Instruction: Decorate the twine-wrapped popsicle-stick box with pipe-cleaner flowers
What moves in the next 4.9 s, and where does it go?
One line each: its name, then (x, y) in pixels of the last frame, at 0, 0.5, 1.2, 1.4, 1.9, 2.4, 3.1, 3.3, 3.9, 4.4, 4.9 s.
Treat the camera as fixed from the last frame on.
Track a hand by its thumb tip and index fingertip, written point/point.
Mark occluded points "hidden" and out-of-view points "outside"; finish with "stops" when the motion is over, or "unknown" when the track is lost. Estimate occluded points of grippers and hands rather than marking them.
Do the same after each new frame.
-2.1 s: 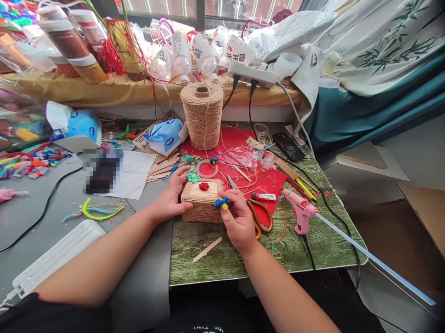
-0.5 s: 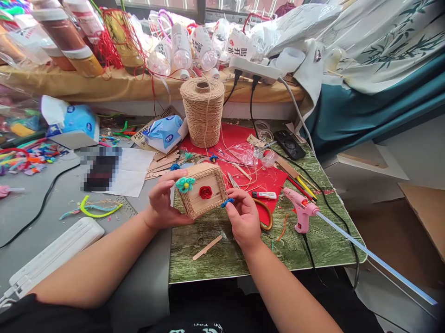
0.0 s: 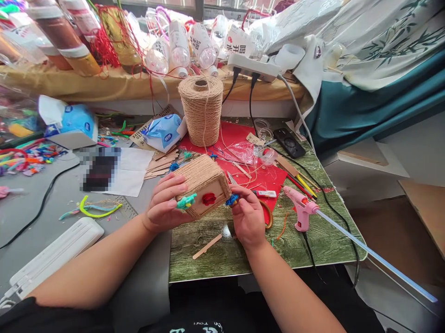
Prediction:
twine-wrapped popsicle-stick box: (204, 189) (205, 188) (200, 189) (196, 189) (203, 198) stops
pink hot glue gun: (302, 206) (302, 206) (302, 206) (302, 206) (302, 206) (289, 216) (264, 235) (263, 235) (257, 236) (255, 237) (273, 235)
blue pipe-cleaner flower with yellow center: (232, 200) (233, 199) (227, 199) (225, 198) (232, 212) stops
right hand: (238, 199)/(235, 190) (231, 201)/(236, 190) (224, 202)/(226, 192) (224, 206)/(228, 190) (309, 240)/(334, 234) unknown

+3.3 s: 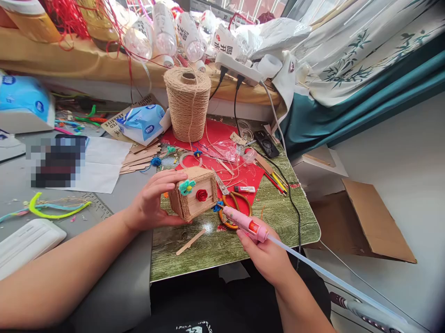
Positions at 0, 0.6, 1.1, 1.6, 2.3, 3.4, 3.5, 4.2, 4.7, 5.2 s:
pink hot glue gun: (246, 225) (241, 226) (238, 228) (254, 225) (240, 226) (241, 225) (241, 225) (291, 205) (280, 193) (275, 195)
left hand: (185, 221)/(174, 186) (186, 223)/(176, 187) (186, 223)/(175, 187) (185, 219)/(174, 182) (186, 221)/(176, 185) (187, 220)/(175, 182) (187, 219)/(175, 182) (183, 212)/(169, 172) (182, 211)/(181, 168) unknown

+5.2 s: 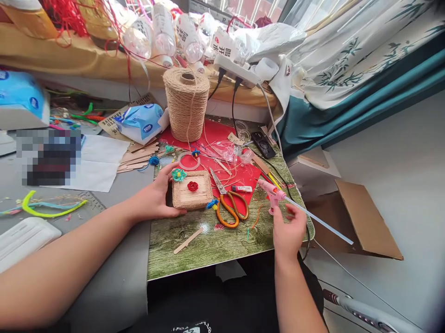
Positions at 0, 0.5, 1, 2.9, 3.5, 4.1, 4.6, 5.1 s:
twine-wrapped popsicle-stick box: (192, 191) (192, 192) (193, 191) (195, 194) (192, 194) (189, 193) (189, 191) (195, 203)
blue pipe-cleaner flower with yellow center: (213, 204) (214, 203) (215, 200) (218, 210) (215, 218) (212, 221) (215, 212) (216, 226)
right hand: (272, 207)/(282, 204) (216, 206)/(217, 202) (215, 204)/(215, 204) (219, 214)/(224, 199) (225, 220)/(224, 202) (221, 217)/(221, 209) (244, 198)/(247, 201) (224, 212)/(221, 211)

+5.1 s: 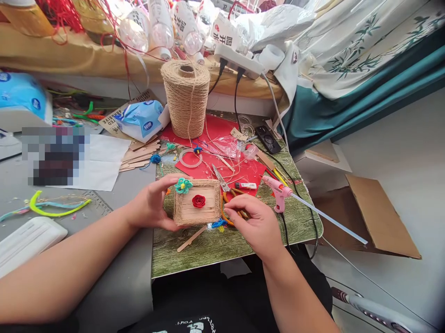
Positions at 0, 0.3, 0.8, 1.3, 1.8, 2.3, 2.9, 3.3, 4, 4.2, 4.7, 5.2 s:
twine-wrapped popsicle-stick box: (197, 202) (199, 202) (199, 201) (196, 192) (194, 191) (192, 191) (195, 194) stops
blue pipe-cleaner flower with yellow center: (218, 225) (218, 224) (218, 222) (216, 210) stops
orange pipe-cleaner flower: hidden hidden hidden hidden hidden hidden hidden hidden (101, 178) (123, 181) (152, 186) (229, 238)
left hand: (182, 225)/(176, 181) (183, 226)/(182, 186) (183, 223)/(186, 185) (183, 215)/(181, 169) (183, 215)/(182, 164) (182, 218)/(182, 164) (194, 243)/(189, 234) (187, 243)/(184, 239) (185, 217)/(186, 213) (157, 200)/(163, 196) (144, 184)/(143, 186) (217, 244)/(217, 245)
right hand: (227, 210)/(224, 210) (220, 212)/(219, 212) (227, 203)/(225, 207) (239, 199)/(239, 192) (251, 206)/(254, 200) (239, 214)/(246, 216) (203, 236)/(183, 238) (207, 257)/(179, 240) (207, 238)/(200, 242) (209, 238)/(203, 241) (213, 246)/(217, 247) (226, 250)/(224, 232)

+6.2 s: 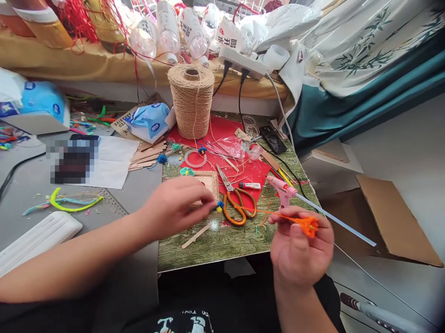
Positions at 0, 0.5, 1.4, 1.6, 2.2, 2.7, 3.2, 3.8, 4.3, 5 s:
orange pipe-cleaner flower: (307, 226) (250, 182) (212, 178) (214, 179) (216, 180) (214, 178) (216, 179) (215, 179) (219, 182) (222, 181)
left hand: (213, 207)/(213, 206) (208, 210)/(213, 172) (206, 189)/(208, 176) (205, 184)/(211, 185) (217, 182)/(212, 182) (217, 183)/(212, 181) (219, 180)/(209, 183) (218, 179)/(216, 176) (219, 182)/(219, 183) (218, 189)/(226, 174)
right hand: (290, 222)/(297, 216) (242, 186)/(247, 175) (220, 183)/(211, 180) (221, 185)/(210, 178) (222, 185)/(215, 183) (223, 192)/(216, 182) (220, 193)/(213, 183) (222, 190)/(216, 181) (223, 189)/(222, 181) (226, 187)/(224, 176)

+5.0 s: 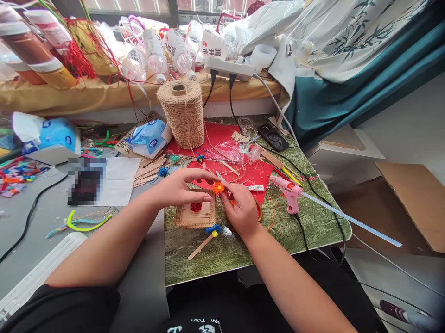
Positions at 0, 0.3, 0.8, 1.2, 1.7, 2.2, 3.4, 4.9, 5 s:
left hand: (212, 198)/(220, 181) (194, 164)/(201, 169) (190, 169)/(188, 169) (177, 149)/(176, 163) (186, 161)/(186, 159) (174, 149)/(175, 162) (174, 149)/(173, 163) (209, 191)/(212, 184) (217, 210)/(222, 197)
right hand: (223, 194)/(219, 183) (225, 194)/(222, 183) (225, 194)/(224, 184) (227, 192)/(227, 183) (227, 192)/(226, 183) (225, 193)/(224, 184) (224, 194)/(223, 188) (223, 196)/(221, 193) (223, 196)/(221, 193)

